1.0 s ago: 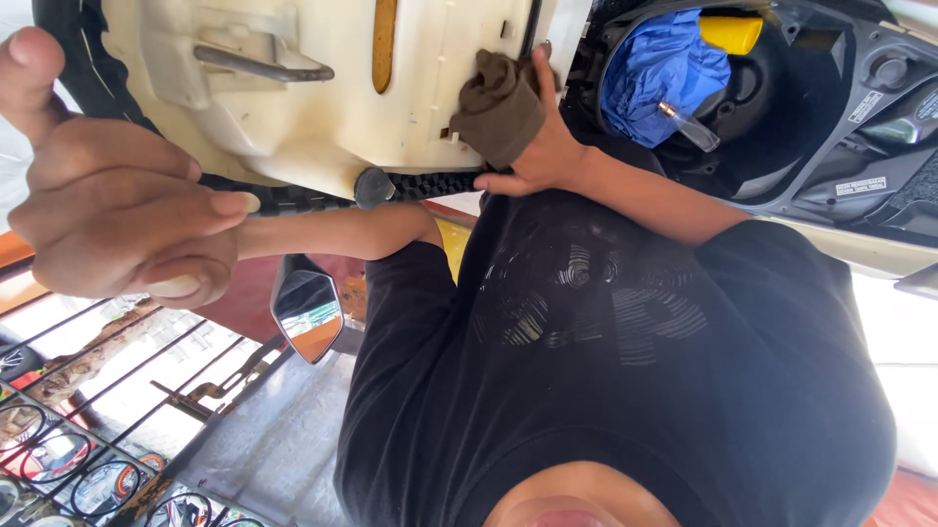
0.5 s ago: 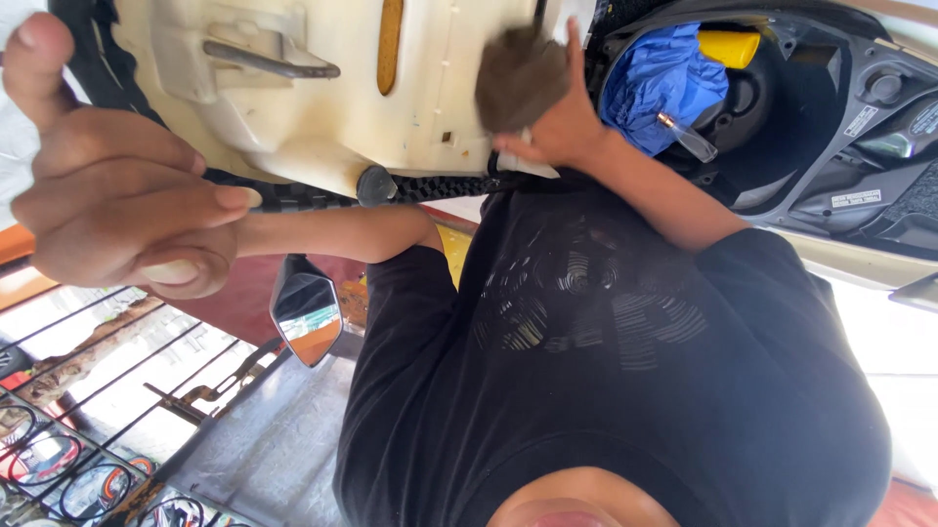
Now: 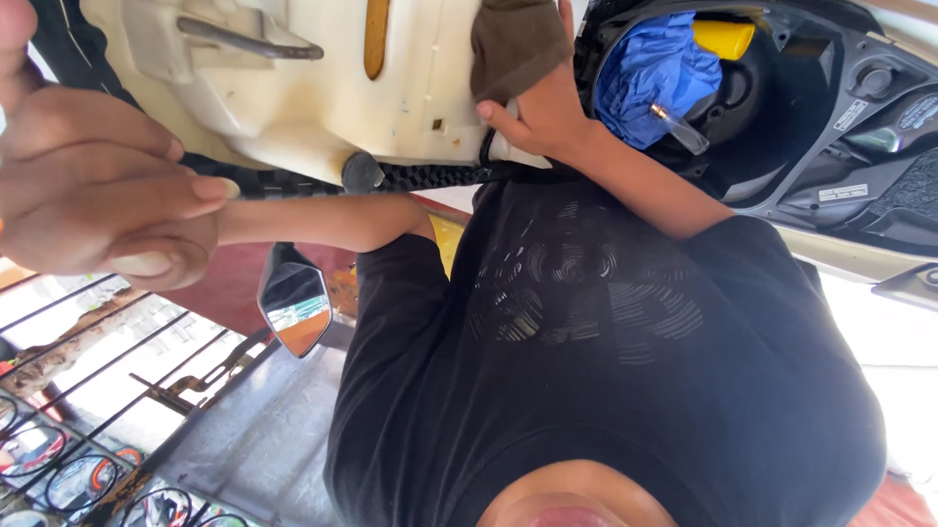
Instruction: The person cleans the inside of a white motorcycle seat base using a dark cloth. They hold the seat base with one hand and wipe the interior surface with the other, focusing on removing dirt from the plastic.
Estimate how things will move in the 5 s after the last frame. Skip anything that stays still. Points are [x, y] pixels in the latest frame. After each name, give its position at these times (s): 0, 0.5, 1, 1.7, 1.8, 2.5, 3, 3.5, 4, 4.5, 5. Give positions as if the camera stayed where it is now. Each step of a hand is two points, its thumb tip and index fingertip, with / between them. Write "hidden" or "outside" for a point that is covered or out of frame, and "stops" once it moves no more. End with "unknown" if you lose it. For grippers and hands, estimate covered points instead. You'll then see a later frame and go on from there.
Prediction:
dark brown cloth: [517, 44] [499, 68] [498, 87] [494, 100] [498, 81] [495, 89] [507, 48] [482, 63] [481, 98] [488, 69] [476, 56]
left hand: [180, 232]/[195, 182] [175, 238]/[207, 184] [181, 240]/[210, 177] [193, 253]/[212, 179] [256, 258]/[221, 182] [186, 241]/[194, 174] [166, 247]/[195, 166] [167, 282]/[201, 192] [166, 278]/[205, 188] [152, 265]/[194, 186] [138, 280]/[189, 190]
right hand: [482, 125]/[486, 45] [470, 154]/[465, 73] [476, 152]/[470, 88] [470, 162]/[462, 93] [473, 137]/[468, 78] [468, 145]/[460, 82] [471, 109]/[478, 41] [453, 145]/[456, 51] [459, 167]/[450, 85] [459, 139]/[453, 67] [444, 143]/[444, 48]

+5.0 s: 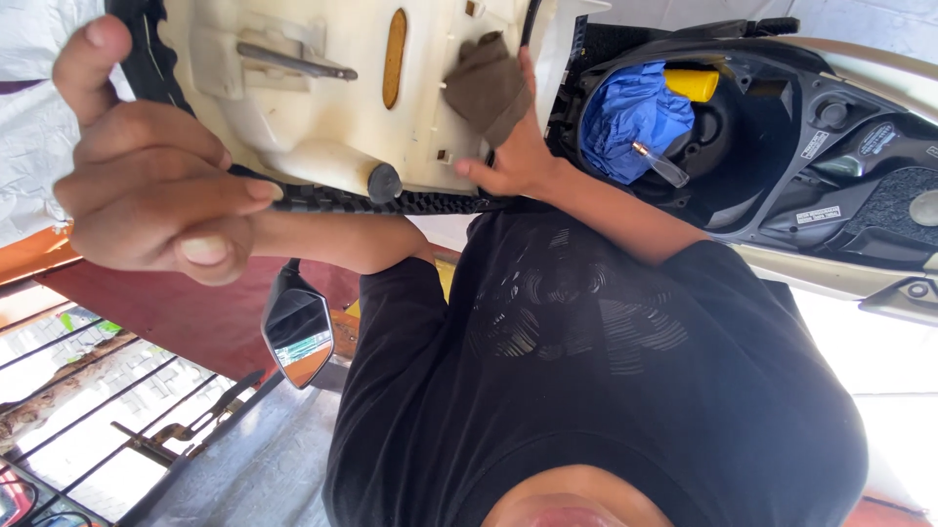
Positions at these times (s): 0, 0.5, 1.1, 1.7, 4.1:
dark brown cloth: [488, 88] [489, 122] [500, 88] [503, 106] [518, 80]
left hand: [210, 252]/[250, 183] [235, 264]/[265, 195] [208, 256]/[248, 192] [224, 254]/[255, 193] [212, 239]/[250, 179]
right hand: [458, 163]/[459, 81] [470, 182]/[454, 128] [472, 146]/[467, 85] [477, 159]/[472, 94] [478, 157]/[484, 93]

